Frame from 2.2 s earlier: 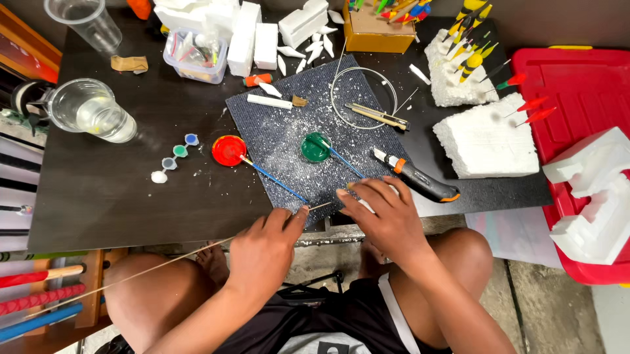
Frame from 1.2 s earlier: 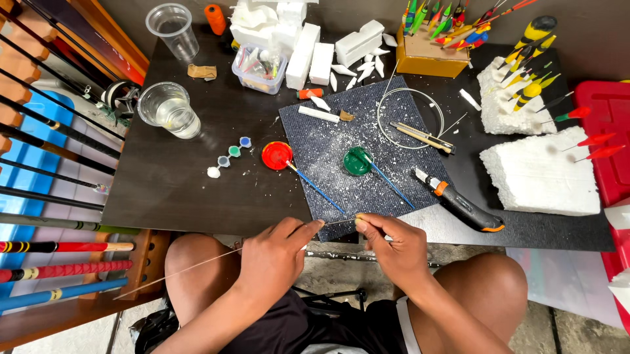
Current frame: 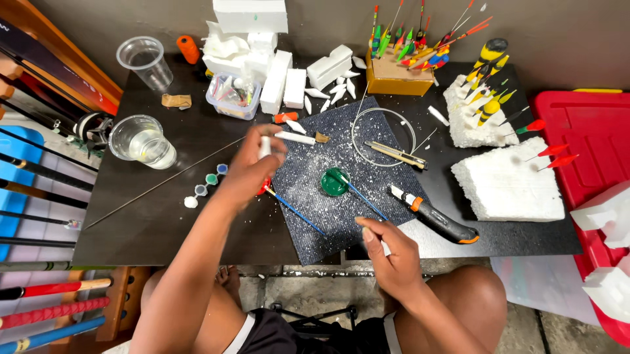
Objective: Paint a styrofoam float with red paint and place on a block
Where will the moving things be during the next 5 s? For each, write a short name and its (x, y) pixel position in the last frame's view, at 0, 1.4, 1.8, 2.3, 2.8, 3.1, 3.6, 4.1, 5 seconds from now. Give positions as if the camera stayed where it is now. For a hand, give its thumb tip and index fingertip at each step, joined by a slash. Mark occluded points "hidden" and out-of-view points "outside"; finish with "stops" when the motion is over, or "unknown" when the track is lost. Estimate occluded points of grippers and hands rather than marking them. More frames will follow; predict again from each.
white carved styrofoam float: (265, 149) (323, 152) (324, 154) (328, 153) (333, 152) (324, 147) stops
left hand: (276, 152)/(275, 134) (326, 169)/(343, 160) (329, 174)/(343, 164) (336, 172)/(345, 164) (340, 169)/(348, 165) (334, 165)/(339, 159) stops
right hand: (366, 236)/(358, 221) (339, 204)/(333, 198) (340, 203)/(336, 202) (342, 201)/(338, 197) (345, 197)/(339, 201) (335, 200)/(344, 188) (344, 195)/(339, 192) (351, 192)/(338, 201) (348, 187)/(341, 199)

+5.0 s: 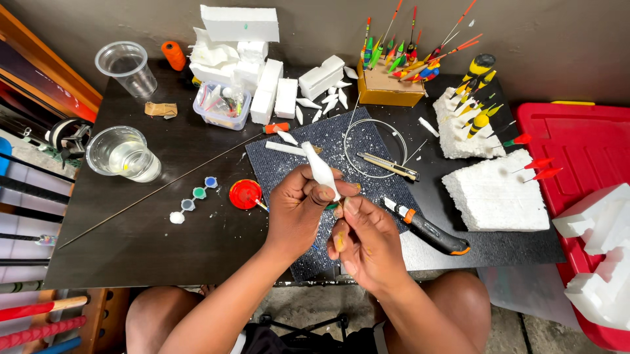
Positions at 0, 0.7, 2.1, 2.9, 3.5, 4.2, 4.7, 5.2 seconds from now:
white carved styrofoam float: (321, 170) (312, 164) (325, 170) (338, 177) (335, 181) (341, 181) (334, 178) (335, 183)
left hand: (332, 188)/(335, 177) (324, 181)/(324, 170) (326, 181)/(343, 178) (339, 189)/(353, 189) (335, 190)/(352, 188) (343, 195)/(353, 195) (333, 192)/(351, 191) (338, 220)/(351, 204)
right hand: (348, 207)/(340, 219) (336, 216)/(338, 210) (338, 216)/(332, 217) (348, 218)/(342, 214) (351, 222)/(343, 223) (353, 224)/(348, 223) (348, 224)/(346, 222) (344, 223)/(342, 216)

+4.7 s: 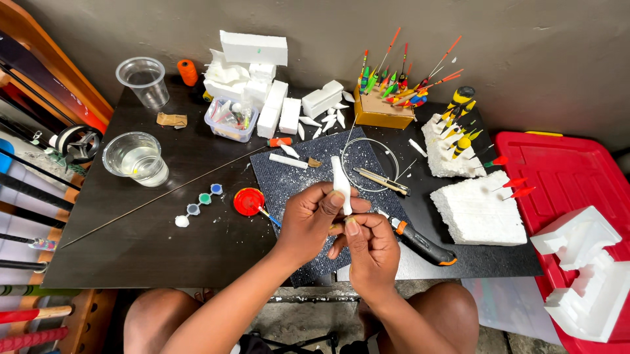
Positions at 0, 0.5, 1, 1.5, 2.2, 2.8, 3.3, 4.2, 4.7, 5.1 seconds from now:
white carved styrofoam float: (341, 183) (340, 189) (218, 200) (218, 182) (216, 182) (231, 187) (242, 192) (241, 193) (245, 188) (276, 201)
blue paintbrush with red tip: (272, 218) (272, 218) (278, 229) (280, 218) (287, 239) (278, 225) (269, 212) (277, 208) (314, 207) (346, 218)
left hand: (340, 195)/(355, 196) (343, 220)/(354, 207) (229, 223)/(231, 229) (221, 200)/(227, 201) (218, 206)/(222, 208) (232, 208)/(234, 214) (238, 212)/(238, 217) (238, 214)/(237, 219) (235, 214)/(236, 216) (267, 234)/(271, 227)
right hand: (351, 226)/(349, 225) (348, 226)/(344, 220) (301, 255)/(303, 241) (316, 252)/(303, 239) (320, 261)/(304, 262) (310, 235)/(298, 229) (280, 213)/(270, 206) (286, 206)/(279, 211) (330, 202)/(323, 203) (356, 219)/(350, 216)

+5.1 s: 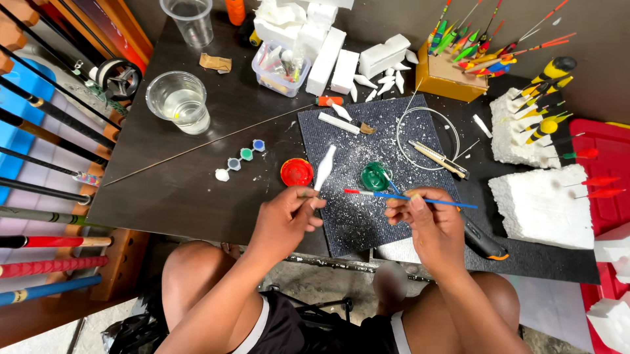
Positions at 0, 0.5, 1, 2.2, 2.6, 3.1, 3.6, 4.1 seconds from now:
white carved styrofoam float: (325, 167) (353, 185) (355, 190) (357, 197) (358, 197) (356, 196) (351, 193) (358, 193)
blue paintbrush with red tip: (409, 199) (409, 215) (423, 210) (429, 212) (437, 213) (432, 215) (430, 219) (418, 222)
left hand: (311, 202)/(316, 194) (337, 216)/(336, 217) (338, 220)/(337, 220) (338, 224)/(338, 223) (338, 224)/(338, 223) (336, 225)/(338, 224) (328, 217)/(331, 217) (337, 223)/(339, 222)
right hand: (414, 199)/(406, 194) (415, 215)/(407, 213) (426, 211)/(416, 210) (431, 212)/(419, 211) (441, 213)/(429, 212) (441, 213)/(430, 214) (436, 215)/(422, 215) (426, 221)/(415, 222)

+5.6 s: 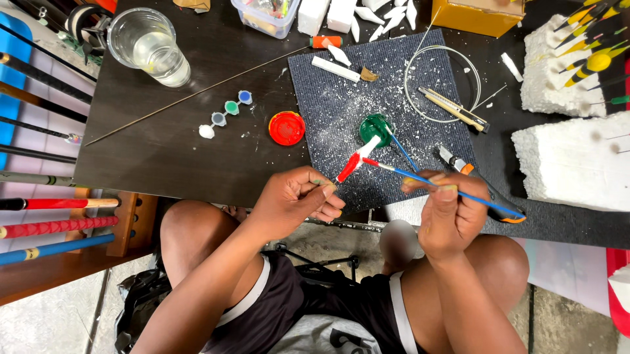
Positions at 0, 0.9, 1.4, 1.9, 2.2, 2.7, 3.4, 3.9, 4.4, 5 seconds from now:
blue paintbrush with red tip: (440, 187) (420, 221) (417, 221) (402, 227) (413, 224) (408, 222) (439, 209) (421, 214) (411, 212) (433, 205)
left hand: (329, 189)/(334, 187) (328, 189)/(331, 187) (330, 190)/(333, 189) (331, 190)/(334, 189) (329, 189)/(333, 189) (330, 190)/(333, 189) (332, 195)/(334, 191) (333, 197)/(334, 193) (329, 193)/(331, 191) (325, 196)/(322, 198)
right hand: (448, 187)/(435, 183) (417, 226)/(407, 216) (415, 229)/(409, 219) (398, 232)/(396, 226) (407, 231)/(403, 227) (407, 231)/(403, 219) (441, 207)/(432, 204) (429, 208)/(412, 206) (412, 206)/(401, 206) (429, 199)/(415, 199)

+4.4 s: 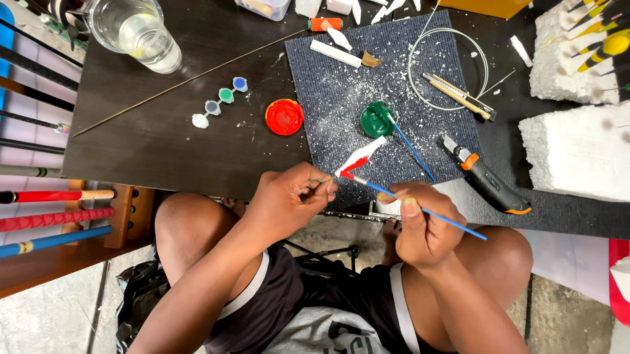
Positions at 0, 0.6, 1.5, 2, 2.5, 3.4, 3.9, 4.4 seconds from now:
blue paintbrush with red tip: (413, 206) (436, 199) (416, 195) (434, 194) (432, 198) (422, 201) stops
left hand: (327, 186)/(329, 183) (324, 188)/(321, 190) (322, 188)/(316, 202) (320, 187)/(317, 197) (320, 189)/(318, 198) (321, 189)/(316, 199) (326, 189)/(325, 187) (328, 187)/(327, 184)
right hand: (415, 199)/(403, 199) (433, 192)/(418, 192) (418, 191)/(405, 196) (431, 187)/(414, 193) (436, 192)/(418, 195) (415, 194)/(404, 195) (412, 195)/(401, 196) (420, 196)/(407, 196)

